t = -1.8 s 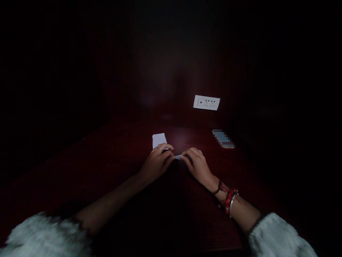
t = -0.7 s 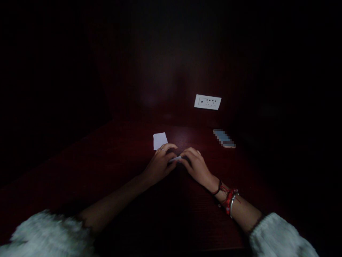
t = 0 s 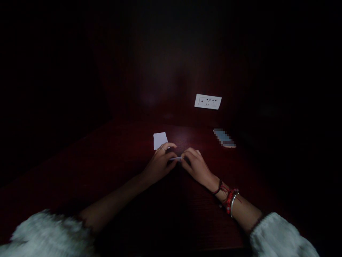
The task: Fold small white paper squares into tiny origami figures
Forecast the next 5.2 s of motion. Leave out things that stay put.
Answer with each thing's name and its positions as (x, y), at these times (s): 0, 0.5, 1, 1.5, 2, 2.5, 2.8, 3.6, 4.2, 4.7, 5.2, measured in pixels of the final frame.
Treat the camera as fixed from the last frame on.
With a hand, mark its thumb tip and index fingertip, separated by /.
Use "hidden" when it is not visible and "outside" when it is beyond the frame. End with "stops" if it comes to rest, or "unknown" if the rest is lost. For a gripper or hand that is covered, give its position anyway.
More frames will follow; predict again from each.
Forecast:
small folded white paper: (178, 158) (178, 161) (178, 161) (178, 160) (180, 157) (180, 170) (180, 171) (180, 161) (179, 163) (178, 164) (179, 161)
left hand: (176, 160)/(179, 160) (176, 163)/(178, 163) (176, 163)/(178, 163) (175, 161)/(177, 161) (175, 158)/(176, 159) (172, 156)/(171, 157) (177, 174)/(182, 169) (175, 168)/(178, 165) (179, 168)/(172, 158) (178, 168)/(171, 161) (176, 166)/(173, 162)
right hand: (183, 160)/(181, 160) (182, 162)/(181, 163) (183, 163)/(182, 163) (184, 161)/(182, 161) (187, 156)/(185, 158) (187, 160)/(185, 156) (188, 166)/(183, 160) (189, 162)/(187, 163) (185, 166)/(183, 159) (185, 162)/(183, 165) (187, 159)/(186, 163)

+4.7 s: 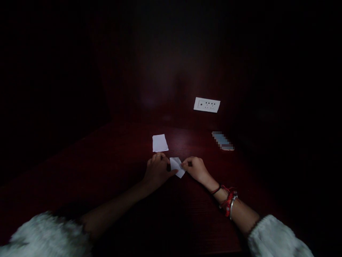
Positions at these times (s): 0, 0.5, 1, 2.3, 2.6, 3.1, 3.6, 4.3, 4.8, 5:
left hand: (177, 171)/(170, 164) (175, 169)/(172, 165) (175, 169)/(176, 164) (175, 168)/(175, 163) (175, 168)/(178, 164) (176, 169)/(178, 163) (176, 171)/(178, 165) (176, 170)/(176, 167) stops
right hand: (184, 165)/(183, 168) (187, 162)/(186, 165) (186, 164)/(184, 168) (185, 164)/(186, 167) (186, 165)/(185, 166) (185, 163)/(185, 170) (186, 165)/(186, 168) (186, 166)/(181, 158) (188, 163)/(184, 161) (188, 165)/(184, 163)

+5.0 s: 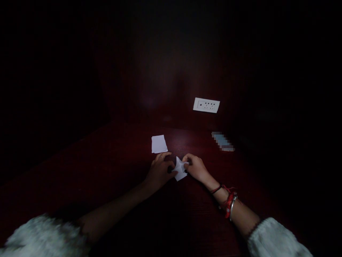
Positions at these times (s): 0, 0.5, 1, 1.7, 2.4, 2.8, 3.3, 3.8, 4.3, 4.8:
small folded white paper: (181, 168) (179, 171) (180, 171) (181, 169) (180, 172) (180, 165) (181, 162) (179, 161) stops
left hand: (176, 171)/(174, 169) (175, 171)/(178, 163) (176, 172)/(175, 169) (178, 171)/(177, 169) (175, 172)/(174, 169) (175, 164)/(175, 164) (178, 165)/(180, 163) (179, 165)/(180, 161) (176, 163)/(180, 160) (178, 161)/(180, 159)
right hand: (188, 165)/(184, 164) (183, 170)/(181, 168) (188, 166)/(181, 164) (185, 164)/(182, 163) (183, 167)/(181, 160) (183, 163)/(182, 157) (184, 160)/(183, 155) (182, 160)/(180, 155) (184, 158)/(181, 152) (183, 158)/(180, 155)

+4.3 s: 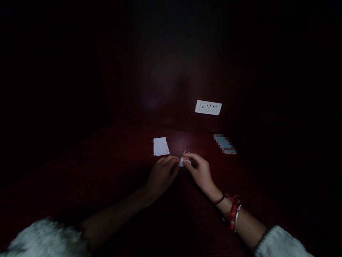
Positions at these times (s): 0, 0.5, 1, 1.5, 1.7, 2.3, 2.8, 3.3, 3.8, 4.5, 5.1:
right hand: (186, 162)/(183, 156) (185, 162)/(182, 159) (186, 162)/(182, 162) (186, 162)/(182, 162) (186, 162)/(182, 162) (187, 162)/(183, 160) (187, 163)/(182, 163) (186, 164)/(183, 166) (185, 165)/(181, 166) (186, 161)/(183, 164) (186, 162)/(181, 162)

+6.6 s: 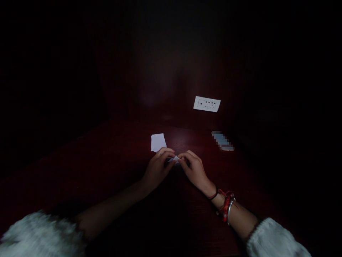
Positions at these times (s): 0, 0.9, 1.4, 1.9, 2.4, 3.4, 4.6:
small folded white paper: (176, 159) (176, 163) (177, 164) (177, 165) (178, 167) (178, 166) (179, 171)
left hand: (175, 160)/(177, 158) (176, 161)/(176, 161) (178, 163)/(177, 161) (177, 163)/(175, 162) (174, 163)/(173, 163) (175, 165)/(176, 165) (176, 167)/(176, 164)
right hand: (182, 160)/(178, 160) (181, 159)/(178, 161) (182, 160)/(180, 164) (182, 160)/(179, 163) (183, 160)/(182, 161) (182, 161)/(180, 162) (181, 164)/(181, 167)

